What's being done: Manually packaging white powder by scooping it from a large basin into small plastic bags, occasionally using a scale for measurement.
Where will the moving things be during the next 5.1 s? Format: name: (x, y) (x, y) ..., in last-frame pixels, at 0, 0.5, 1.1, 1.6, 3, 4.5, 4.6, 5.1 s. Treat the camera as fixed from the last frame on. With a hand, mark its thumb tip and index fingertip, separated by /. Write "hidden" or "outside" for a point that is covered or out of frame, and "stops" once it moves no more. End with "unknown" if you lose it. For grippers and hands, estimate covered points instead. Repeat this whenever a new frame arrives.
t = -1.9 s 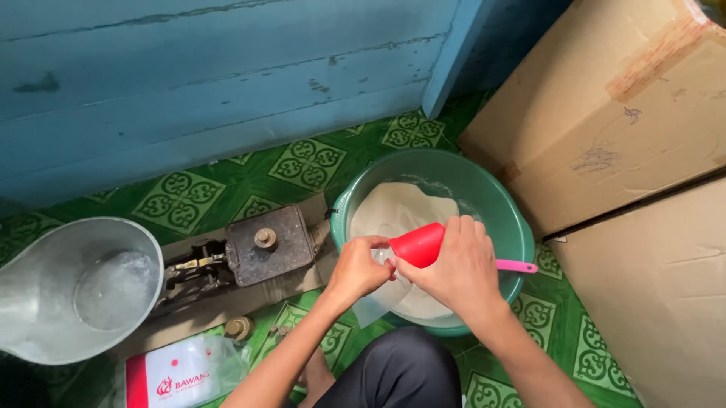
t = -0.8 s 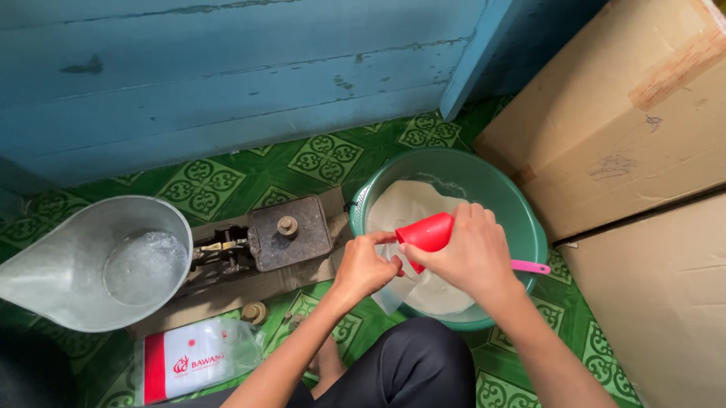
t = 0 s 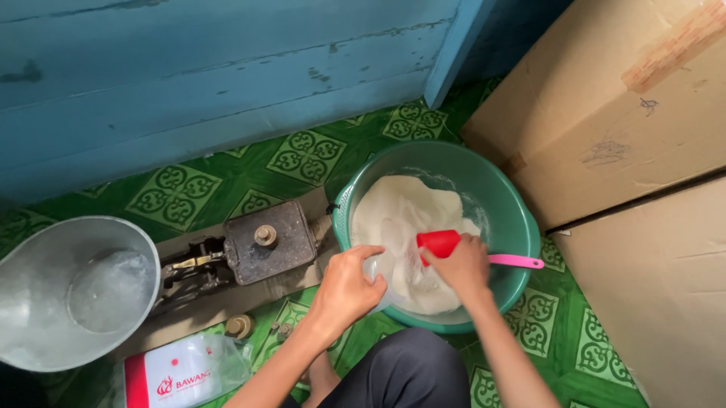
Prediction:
red plastic cup: (439, 245) (424, 249) hidden hidden (440, 243) (438, 247) (442, 246) (452, 235)
small clear plastic bag: (383, 279) (386, 276) (388, 277) (382, 287) (382, 286) (396, 274) stops
left hand: (377, 280)/(383, 255) (378, 276)/(386, 254) (369, 278)/(379, 269) (363, 281)/(363, 279) (367, 284)/(368, 260) (386, 278)/(386, 249) (389, 277)/(386, 248) (403, 278)/(388, 242)
right hand: (422, 251)/(459, 244) (408, 241)/(440, 227) (409, 258)/(400, 250) (400, 273)/(396, 257) (397, 273)/(398, 259) (444, 241)/(450, 252) (446, 242)/(453, 250) (440, 241)/(471, 230)

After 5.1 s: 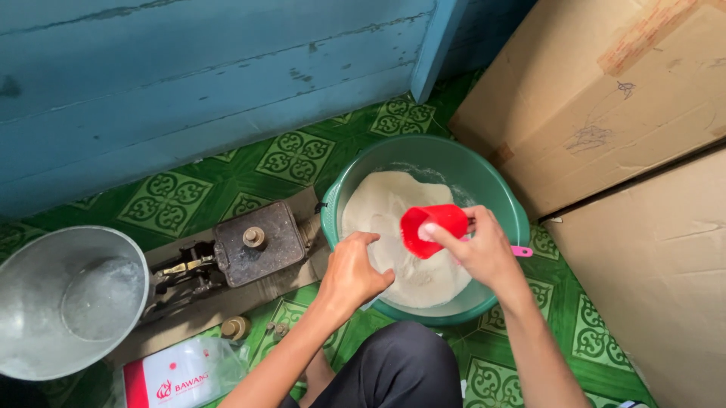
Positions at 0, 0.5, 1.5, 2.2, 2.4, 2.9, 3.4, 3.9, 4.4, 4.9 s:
red plastic cup: (434, 228) (412, 236) (390, 238) (412, 236) (421, 236) (440, 236) (417, 254) (419, 248) (429, 258) (423, 264)
small clear plastic bag: (385, 264) (380, 263) (365, 262) (377, 262) (383, 261) (383, 260) (383, 267) (383, 268) (390, 267) (394, 267)
left hand: (390, 272)/(376, 238) (398, 275)/(377, 235) (384, 277)/(372, 252) (399, 281)/(382, 239) (396, 282)/(385, 240) (381, 278)/(378, 245) (378, 276)/(379, 249) (379, 272)/(381, 248) (384, 273)/(387, 248) (384, 271)/(390, 247)
right hand: (422, 234)/(455, 222) (388, 249)/(438, 223) (364, 264)/(419, 228) (389, 251)/(440, 222) (402, 244)/(443, 226) (422, 252)/(460, 229) (398, 258)/(432, 254) (420, 242)/(434, 249) (413, 270)/(450, 250) (415, 241)/(411, 244)

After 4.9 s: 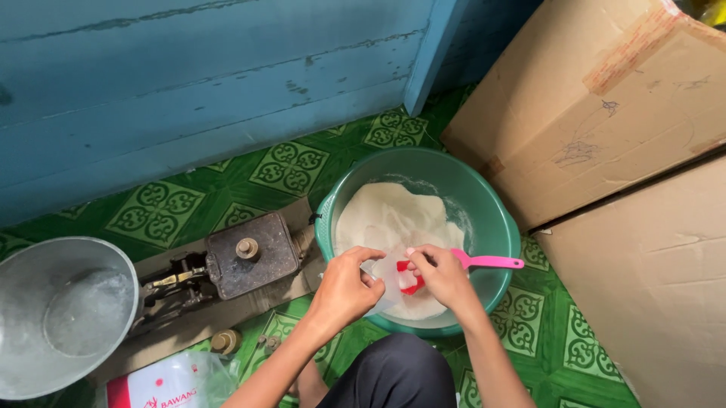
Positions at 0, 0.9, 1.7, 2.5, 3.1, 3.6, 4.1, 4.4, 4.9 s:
small clear plastic bag: (388, 279) (391, 277) (358, 312) (260, 383) outside outside outside outside (258, 365)
left hand: (378, 283)/(383, 258) (380, 283)/(384, 258) (345, 296)/(351, 291) (248, 398)/(233, 401) outside outside outside outside (239, 372)/(252, 328)
right hand: (409, 253)/(404, 255) (407, 256)/(407, 252) (368, 301)/(363, 305) (280, 377)/(279, 376) outside outside outside outside (268, 382)/(268, 355)

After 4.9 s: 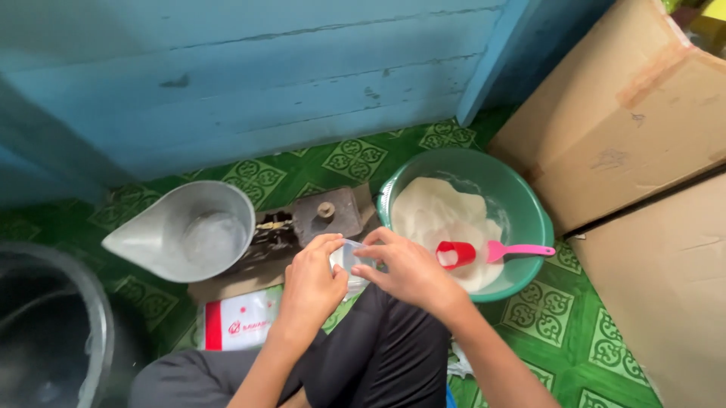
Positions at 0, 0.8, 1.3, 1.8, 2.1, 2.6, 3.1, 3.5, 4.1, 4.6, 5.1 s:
red plastic cup: (456, 255) (453, 254) (462, 233) (457, 237) (464, 235) (478, 228) (470, 206) (463, 204) (457, 201) (453, 198) (447, 196)
small clear plastic bag: (349, 265) (417, 211) (405, 211) (416, 219) (430, 220) (430, 220) (429, 222) (429, 220) (424, 219) (420, 216) (415, 213)
left hand: (336, 269)/(344, 245) (402, 217)/(413, 194) (396, 217)/(404, 195) (404, 224)/(411, 206) (419, 225)/(424, 206) (428, 233)/(425, 208) (435, 236)/(427, 210) (437, 235)/(429, 206) (438, 232)/(428, 207) (436, 226)/(425, 208) (430, 224)/(421, 206)
right hand: (360, 271)/(358, 259) (445, 255)/(468, 258) (448, 245)/(478, 229) (450, 239)/(469, 242) (470, 235)/(477, 244) (481, 231)/(493, 235) (462, 205)/(490, 208) (444, 208)/(485, 202) (436, 211)/(480, 195) (431, 211)/(476, 191) (427, 212)/(471, 188)

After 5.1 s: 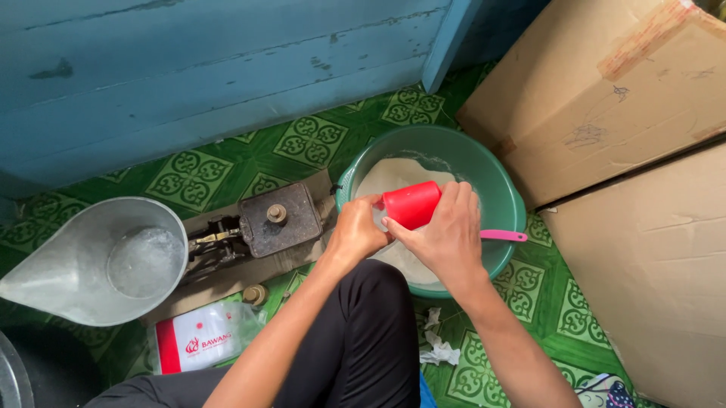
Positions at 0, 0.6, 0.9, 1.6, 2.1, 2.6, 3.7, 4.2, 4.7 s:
red plastic cup: (412, 205) (416, 205) (425, 208) (443, 216) (417, 208) (402, 205) (446, 215) (441, 249) (433, 261)
small clear plastic bag: (379, 220) (382, 219) (390, 219) (397, 223) (383, 221) (371, 219) (374, 224) (371, 226) (365, 231)
left hand: (396, 233)/(385, 210) (398, 233)/(389, 209) (401, 233)/(395, 205) (407, 240)/(397, 206) (400, 229)/(392, 206) (387, 230)/(383, 204) (384, 240)/(375, 207) (375, 240)/(370, 207) (367, 247)/(365, 214)
right hand: (390, 226)/(439, 193) (394, 225)/(445, 195) (403, 218)/(451, 201) (440, 219)/(464, 212) (394, 226)/(442, 194) (382, 230)/(427, 190) (434, 221)/(463, 216) (430, 263)/(459, 241) (435, 246)/(449, 253)

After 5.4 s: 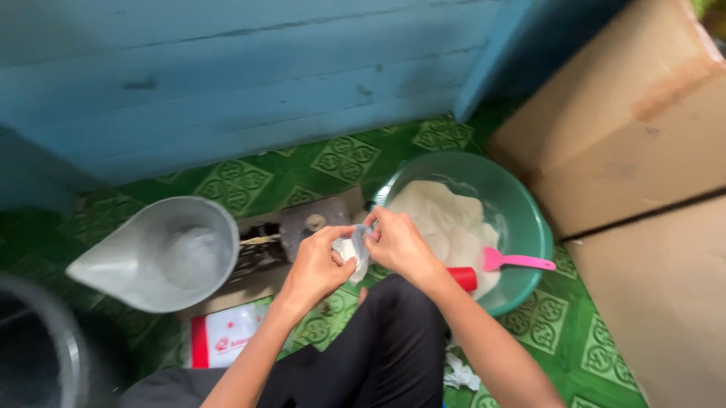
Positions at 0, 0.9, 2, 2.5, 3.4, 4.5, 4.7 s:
small clear plastic bag: (353, 253) (133, 264) (212, 233) (211, 227) (233, 218) stops
left hand: (356, 263)/(353, 233) (135, 243)/(139, 248) (206, 233)/(209, 210) (203, 234)/(205, 211) (224, 214)/(217, 211) (224, 223)/(217, 214) (224, 220)/(209, 208)
right hand: (362, 241)/(367, 227) (125, 225)/(138, 226) (227, 223)/(234, 223) (209, 224)/(221, 203) (222, 216)/(237, 201) (227, 214)/(240, 200) (238, 211)/(255, 199)

